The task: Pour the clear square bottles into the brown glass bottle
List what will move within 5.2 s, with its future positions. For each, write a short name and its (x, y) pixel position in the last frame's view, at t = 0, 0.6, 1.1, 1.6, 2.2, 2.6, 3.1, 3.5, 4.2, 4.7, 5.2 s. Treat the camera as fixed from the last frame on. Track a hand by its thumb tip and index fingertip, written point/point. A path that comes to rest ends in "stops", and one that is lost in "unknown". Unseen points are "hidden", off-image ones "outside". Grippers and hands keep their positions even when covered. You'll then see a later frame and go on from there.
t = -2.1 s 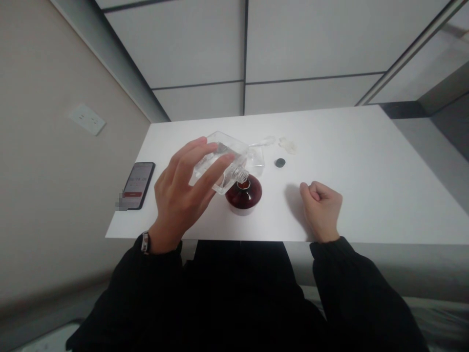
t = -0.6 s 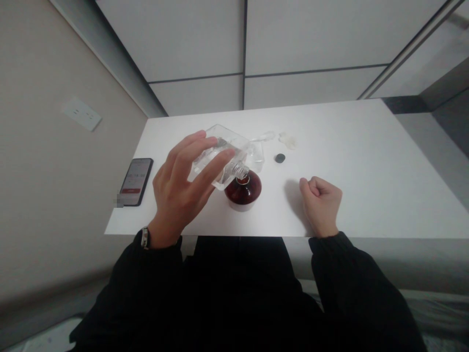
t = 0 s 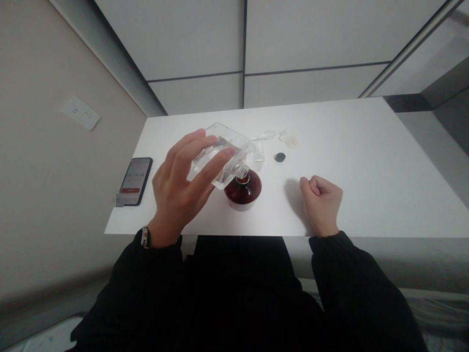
left hand: (219, 171)/(236, 149) (220, 169)/(237, 149) (221, 173)/(236, 148) (222, 172)/(240, 149) (221, 173)/(238, 149) (225, 173)/(240, 150) (226, 177)/(235, 150) (228, 179)/(234, 149) (224, 175)/(234, 150) (228, 179)/(232, 147) (228, 180)/(233, 148)
right hand: (303, 182)/(321, 199) (303, 182)/(320, 199) (303, 184)/(318, 198) (306, 183)/(337, 150) (294, 179)/(310, 148) (311, 171)/(309, 184) (311, 171)/(309, 187) (293, 185)/(322, 149) (295, 185)/(316, 148) (299, 183)/(313, 150) (296, 182)/(309, 150)

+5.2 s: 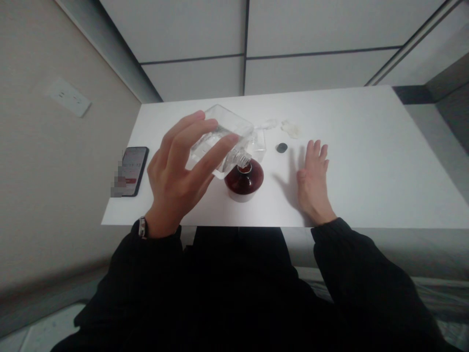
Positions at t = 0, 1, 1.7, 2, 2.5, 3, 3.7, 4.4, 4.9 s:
left hand: (228, 170)/(234, 134) (225, 168)/(237, 135) (226, 167)/(233, 134) (225, 164)/(237, 133) (227, 167)/(231, 135) (227, 168)/(235, 134) (226, 169)/(238, 135) (223, 164)/(238, 136) (222, 163)/(242, 136)

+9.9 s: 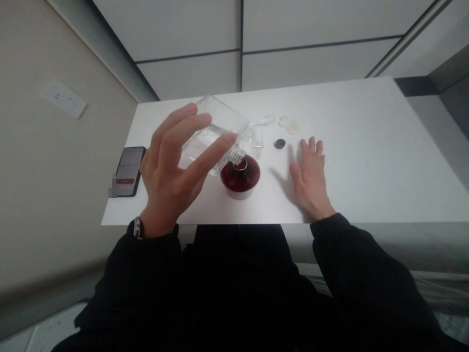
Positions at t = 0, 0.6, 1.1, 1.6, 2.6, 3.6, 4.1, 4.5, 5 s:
left hand: (214, 156)/(226, 133) (214, 157)/(223, 133) (214, 157)/(227, 135) (217, 154)/(222, 131) (216, 152)/(223, 134) (217, 151)/(222, 131) (211, 157)/(231, 143) (208, 155)/(239, 144) (207, 155)/(246, 144)

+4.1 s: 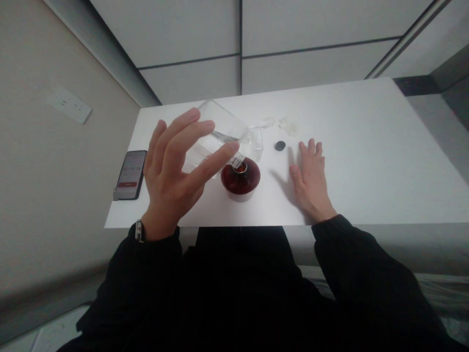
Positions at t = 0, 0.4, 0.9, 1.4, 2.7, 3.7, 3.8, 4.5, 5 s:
left hand: (212, 161)/(232, 146) (209, 159)/(239, 148) (208, 159)/(246, 148) (210, 158)/(247, 149) (209, 159)/(246, 146) (206, 157)/(246, 143) (206, 158)/(241, 142) stops

